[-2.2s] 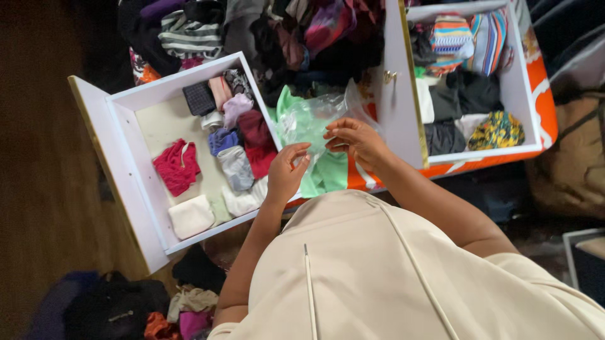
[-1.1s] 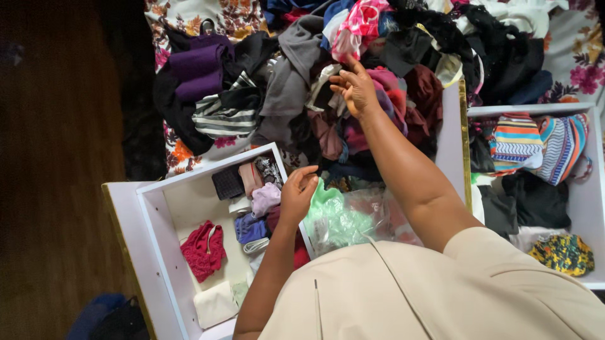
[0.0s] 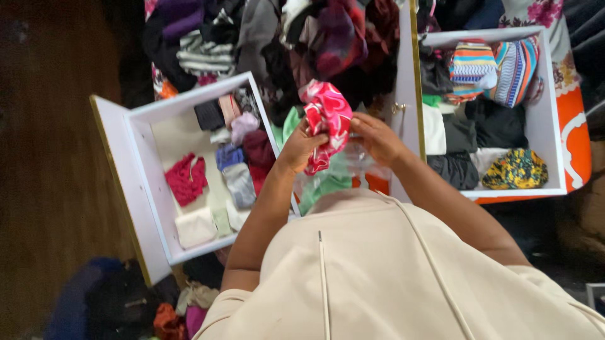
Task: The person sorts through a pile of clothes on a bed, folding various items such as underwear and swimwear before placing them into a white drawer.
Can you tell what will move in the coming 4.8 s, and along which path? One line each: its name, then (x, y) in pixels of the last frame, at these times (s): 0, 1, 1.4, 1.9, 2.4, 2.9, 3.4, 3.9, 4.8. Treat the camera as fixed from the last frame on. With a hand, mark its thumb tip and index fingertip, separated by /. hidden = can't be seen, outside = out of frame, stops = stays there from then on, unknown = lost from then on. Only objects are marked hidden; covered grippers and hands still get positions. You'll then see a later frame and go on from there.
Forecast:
pink and white patterned bonnet: (326, 121) (300, 175) (287, 209) (319, 253) (450, 279) (477, 281) (482, 223) (593, 187) (510, 167)
left hand: (325, 134)/(323, 114) (239, 172)/(234, 155) (220, 184)/(222, 167) (278, 227)/(275, 217) (448, 305)/(447, 276) (458, 267)/(455, 240) (490, 232)/(485, 216) (540, 209)/(535, 182) (555, 195)/(557, 174)
right hand: (356, 119)/(343, 118) (361, 167)/(370, 158) (347, 224)/(356, 219) (356, 281)/(361, 277) (467, 297)/(445, 283) (493, 278)/(494, 276) (522, 237)/(515, 233) outside (534, 170)/(528, 165)

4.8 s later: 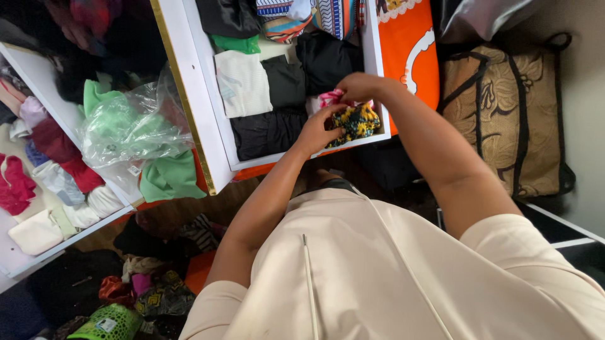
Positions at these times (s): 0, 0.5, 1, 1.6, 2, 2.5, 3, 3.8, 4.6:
pink and white patterned bonnet: (330, 98) (339, 94) (344, 94) (342, 84) stops
left hand: (342, 134)/(345, 109) (343, 119)/(335, 95) (330, 130)/(323, 110) (207, 159)/(190, 130) (104, 194)/(99, 171) (98, 178)/(98, 155) (77, 127)/(74, 105) (71, 40)/(111, 46) outside
right hand: (341, 102)/(340, 95) (347, 93)/(347, 86) (348, 123)/(345, 108) (237, 124)/(226, 109) (118, 181)/(103, 172) (100, 187)/(93, 173) (98, 65)/(91, 46) (54, 124)/(77, 125) (59, 24)/(15, 12)

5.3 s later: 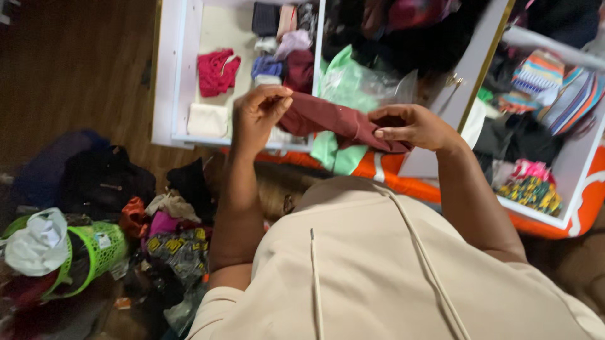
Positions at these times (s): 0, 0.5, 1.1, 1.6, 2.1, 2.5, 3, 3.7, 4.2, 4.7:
maroon garment: (336, 121) (314, 146) (343, 204) (414, 221) (462, 224) (444, 234) (461, 233) (350, 211) (376, 233) (527, 245)
left hand: (289, 99)/(284, 82) (250, 130)/(244, 123) (258, 164)/(250, 159) (393, 183)/(388, 172) (428, 218)/(436, 195) (395, 205)/(400, 186) (444, 227)/(447, 203) (318, 201)/(341, 214) (348, 228)/(364, 217) (477, 253)/(475, 240)
right hand: (379, 131)/(368, 114) (417, 139)/(410, 118) (460, 226)/(463, 222) (438, 220)/(438, 202) (448, 216)/(462, 198) (449, 210)/(457, 201) (466, 228)/(487, 190) (359, 220)/(358, 218) (391, 227)/(407, 205) (530, 233)/(593, 221)

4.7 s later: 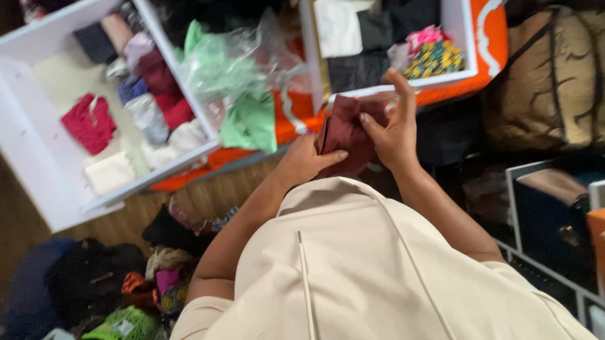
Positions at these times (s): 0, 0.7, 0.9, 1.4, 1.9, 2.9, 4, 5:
maroon garment: (352, 132) (412, 19) outside (350, 3) outside (377, 5) stops
folded cream cloth: (110, 173) (110, 173) (110, 173) (110, 173) (110, 173) (110, 173) (120, 105) (426, 9)
left hand: (343, 159)/(344, 147) (366, 33)/(360, 20) (366, 23)/(359, 9) (364, 19)/(354, 6) (365, 8)/outside (182, 141)/(174, 130) (143, 167)/(138, 160) (393, 41)/(396, 36)
right hand: (361, 117)/(389, 76) (428, 9)/(426, 2) outside outside (336, 12)/outside (199, 96)/(187, 91) (137, 114)/(132, 93) outside

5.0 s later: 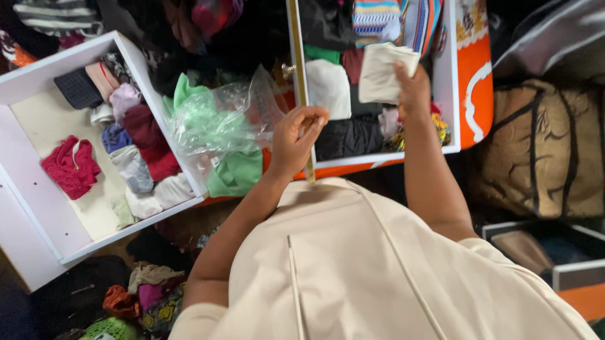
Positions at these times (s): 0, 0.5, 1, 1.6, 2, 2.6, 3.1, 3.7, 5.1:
folded cream cloth: (386, 73) (357, 48) (347, 76) stops
dusty pink garment: (181, 26) (181, 26) (181, 26) (181, 26) (177, 38) (153, 124) (180, 158) (222, 157) (186, 181)
left hand: (321, 120)/(325, 115) (298, 107)/(300, 102) (254, 124)/(256, 115) (176, 135)/(177, 122) (170, 129)/(172, 119) (128, 108)/(138, 92) (140, 152)/(150, 129) (199, 178)/(202, 157) (63, 192)/(64, 171)
right hand: (398, 63)/(397, 57) (355, 52)/(376, 30) (315, 47)/(324, 29) (170, 62)/(165, 45) (173, 45)/(157, 16) (181, 155)/(183, 149) (185, 112)/(179, 100) (228, 105)/(235, 87) (243, 156)/(235, 153)

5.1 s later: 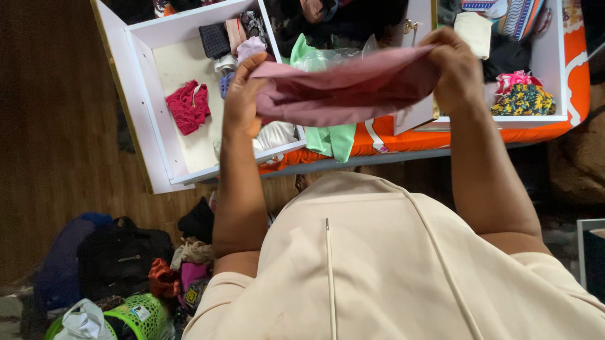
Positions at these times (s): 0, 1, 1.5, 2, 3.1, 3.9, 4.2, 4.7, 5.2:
dusty pink garment: (345, 90) (362, 75) (409, 79) (391, 102) (379, 118) (384, 64) (390, 92) (393, 54) (425, 103)
left hand: (262, 72)/(261, 54) (267, 70)/(268, 53) (302, 119)/(307, 107) (289, 108)/(291, 106) (353, 120)/(357, 111) (388, 104)/(373, 57) (375, 108)/(382, 70) (339, 96)/(352, 105) (379, 132)/(395, 115)
right hand: (431, 53)/(426, 49) (467, 50)/(467, 38) (502, 76)/(501, 48) (502, 95)/(504, 87) (397, 121)/(384, 102) (411, 75)/(412, 56) (389, 121)/(380, 95) (394, 78)/(393, 67) (428, 103)/(433, 80)

